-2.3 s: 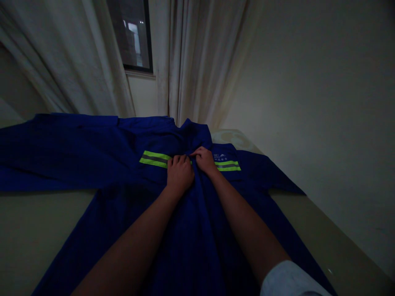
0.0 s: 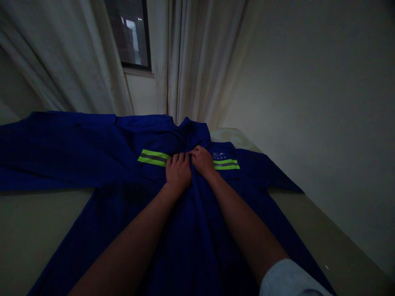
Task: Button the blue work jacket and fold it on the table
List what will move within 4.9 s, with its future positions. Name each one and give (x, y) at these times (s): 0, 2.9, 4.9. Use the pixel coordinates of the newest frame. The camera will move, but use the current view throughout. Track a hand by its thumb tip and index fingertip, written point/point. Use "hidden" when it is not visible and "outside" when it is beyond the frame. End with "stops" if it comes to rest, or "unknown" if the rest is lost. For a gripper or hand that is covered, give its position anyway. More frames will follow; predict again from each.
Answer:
dark blue work jacket with reflective pocket stripes: (192, 204) outside outside
left hand: (187, 163)/(188, 155) outside unknown

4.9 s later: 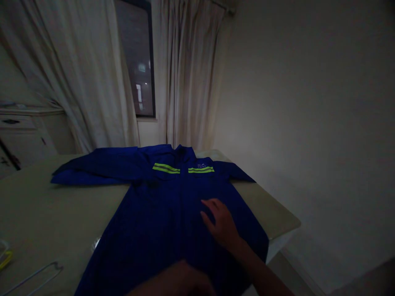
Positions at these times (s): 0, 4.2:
dark blue work jacket with reflective pocket stripes: (182, 210) (185, 198)
left hand: (208, 271)/(209, 268) (144, 168)/(140, 170)
right hand: (202, 210)/(201, 201) (243, 167)/(243, 168)

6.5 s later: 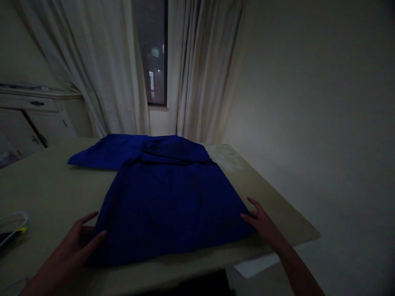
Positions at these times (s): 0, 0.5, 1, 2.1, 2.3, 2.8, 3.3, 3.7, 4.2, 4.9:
dark blue work jacket with reflective pocket stripes: (173, 197) (178, 243) (171, 190) (246, 179) (245, 169) (242, 166) stops
blue work jacket with long reflective chest stripe: (114, 151) (114, 151) (114, 151) (114, 151) (114, 151) (131, 148) (128, 146) (182, 196) (144, 171) (132, 152)
folded blue work garment: (79, 161) (79, 161) (79, 161) (79, 161) (79, 161) (84, 156) (68, 138) (95, 190) (83, 145) (83, 145)
left hand: (103, 227)/(98, 214) (74, 213)/(70, 196) (126, 184)/(113, 180) (172, 199)/(174, 198) (172, 201)/(176, 200) (172, 200)/(177, 198) (137, 185)/(144, 183) (147, 182)/(136, 176) (109, 160)/(106, 159) (94, 142)/(89, 145)
right hand: (241, 211)/(246, 197) (297, 200)/(293, 180) (218, 178)/(220, 168) (223, 182)/(222, 172) (227, 171)/(227, 162) (173, 151)/(182, 145) (190, 155)/(201, 138) (237, 198)/(246, 186) (179, 168)/(187, 155) (170, 148)/(169, 144)

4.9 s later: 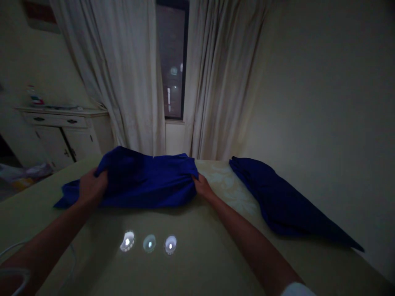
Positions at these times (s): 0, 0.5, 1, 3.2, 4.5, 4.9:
blue work jacket with long reflective chest stripe: (148, 179) (163, 214) (181, 257) (217, 243) (211, 249) (207, 236)
right hand: (190, 174)/(189, 168) (321, 240)/(291, 228) (217, 197)/(220, 192) (251, 203)/(249, 197) (212, 214)/(213, 208) (212, 181)/(208, 172)

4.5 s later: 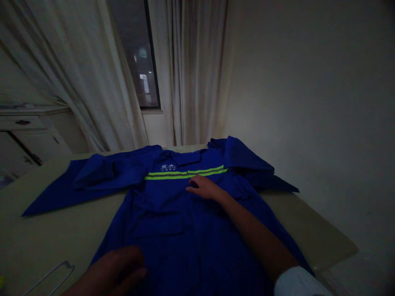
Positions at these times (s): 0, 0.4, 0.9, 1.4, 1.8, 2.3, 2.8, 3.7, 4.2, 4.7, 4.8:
blue work jacket with long reflective chest stripe: (188, 215) (186, 207) (185, 206) (184, 205) (177, 204) (184, 204) (186, 215) (193, 236) (194, 238) stops
right hand: (188, 188)/(190, 184) (189, 162)/(186, 155) (178, 152)/(176, 144) (161, 151)/(162, 143) (67, 167)/(68, 157) (183, 154)/(184, 146) (189, 191)/(188, 179) (192, 198)/(199, 193) (199, 197)/(199, 194) (198, 198)/(199, 197) (199, 198)/(199, 197)

